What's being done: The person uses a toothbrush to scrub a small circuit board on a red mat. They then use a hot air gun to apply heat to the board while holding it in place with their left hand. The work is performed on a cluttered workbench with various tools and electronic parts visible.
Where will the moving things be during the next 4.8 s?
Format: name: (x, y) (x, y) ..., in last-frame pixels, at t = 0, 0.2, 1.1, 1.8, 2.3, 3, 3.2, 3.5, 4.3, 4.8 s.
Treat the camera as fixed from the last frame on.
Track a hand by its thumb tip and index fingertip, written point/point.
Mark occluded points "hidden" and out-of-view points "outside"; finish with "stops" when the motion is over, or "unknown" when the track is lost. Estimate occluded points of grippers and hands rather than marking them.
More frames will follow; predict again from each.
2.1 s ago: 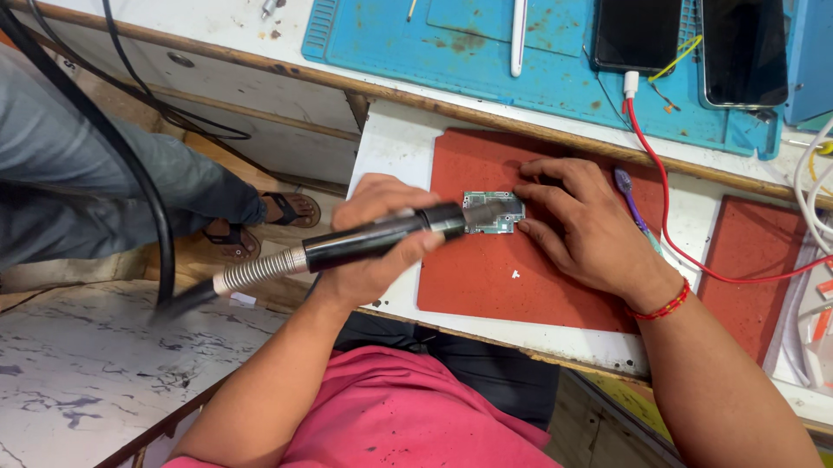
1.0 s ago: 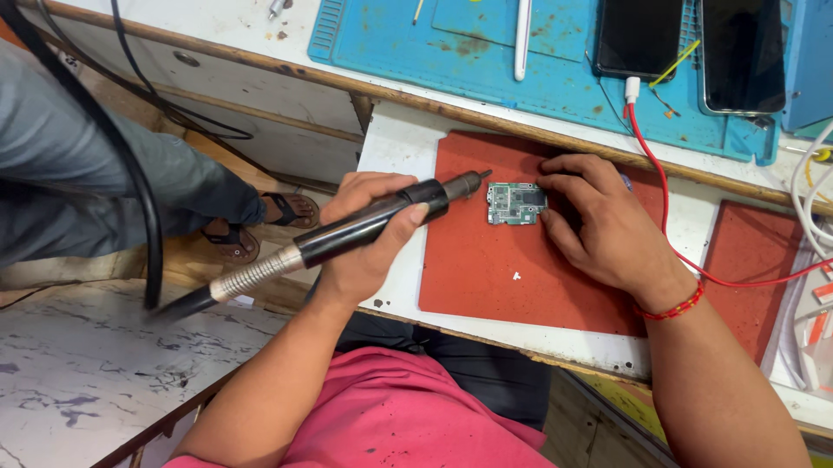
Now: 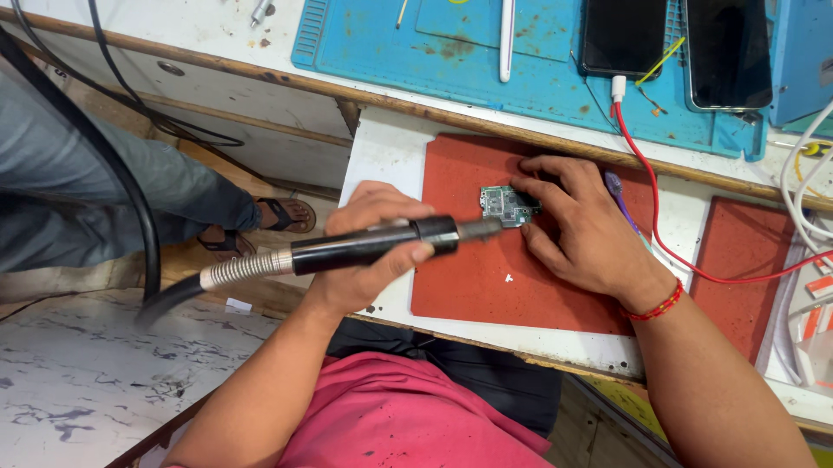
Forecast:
black hot air gun: (358, 247) (352, 240) (357, 237) (358, 244) (357, 243) (355, 237) (352, 236) (349, 236) (356, 239) (348, 233)
left hand: (427, 245)/(421, 215) (425, 234)/(416, 203) (431, 238)/(420, 207) (428, 244)/(420, 215) (431, 244)/(420, 215) (428, 233)/(418, 205) (425, 230)/(415, 205) (415, 225)/(406, 200) (424, 234)/(416, 210) (419, 229)/(412, 203)

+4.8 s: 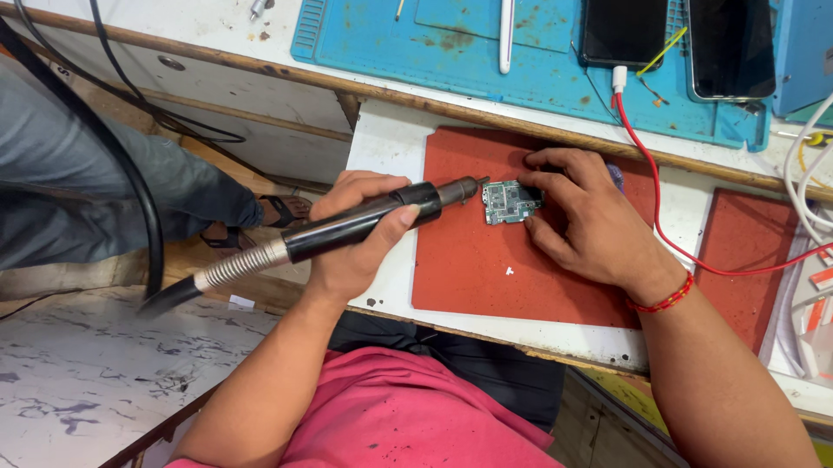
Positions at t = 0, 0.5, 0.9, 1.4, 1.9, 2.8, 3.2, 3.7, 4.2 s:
black hot air gun: (348, 227) (347, 232) (360, 233) (362, 233) (361, 233) (359, 247) (350, 240) (352, 239) (348, 230)
small green circuit board: (512, 202) (508, 202) (500, 198) (493, 205) (491, 205) (486, 197) (485, 202) (490, 200) (495, 203)
right hand: (531, 224)/(521, 175) (530, 223)/(520, 176) (520, 223)/(517, 173) (525, 218)/(515, 178) (523, 220)/(517, 183) (513, 229)/(495, 165) (503, 235)/(489, 168) (517, 232)/(502, 165) (518, 236)/(504, 169)

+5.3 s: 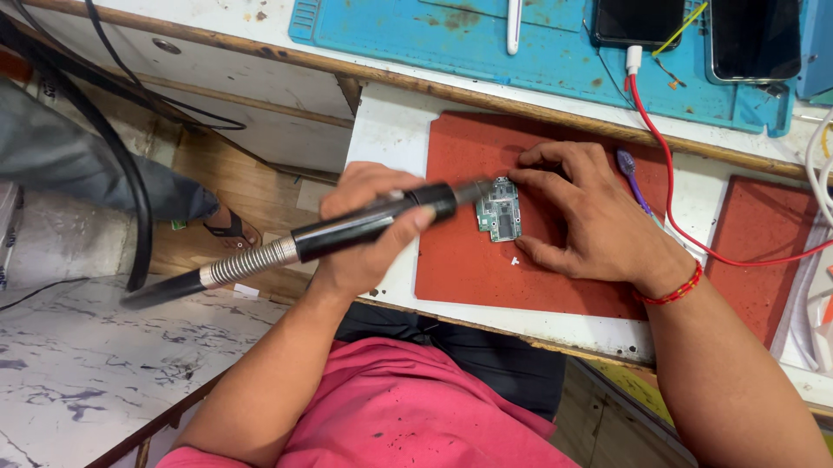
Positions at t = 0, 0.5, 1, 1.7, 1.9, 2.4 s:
small green circuit board: (498, 208) (501, 204) (502, 207) (508, 187) (513, 177) (510, 175)
right hand: (523, 245)/(514, 173) (525, 242)/(518, 169) (532, 242)/(519, 172) (537, 209)/(515, 163) (542, 194)/(526, 155) (536, 192)/(525, 153)

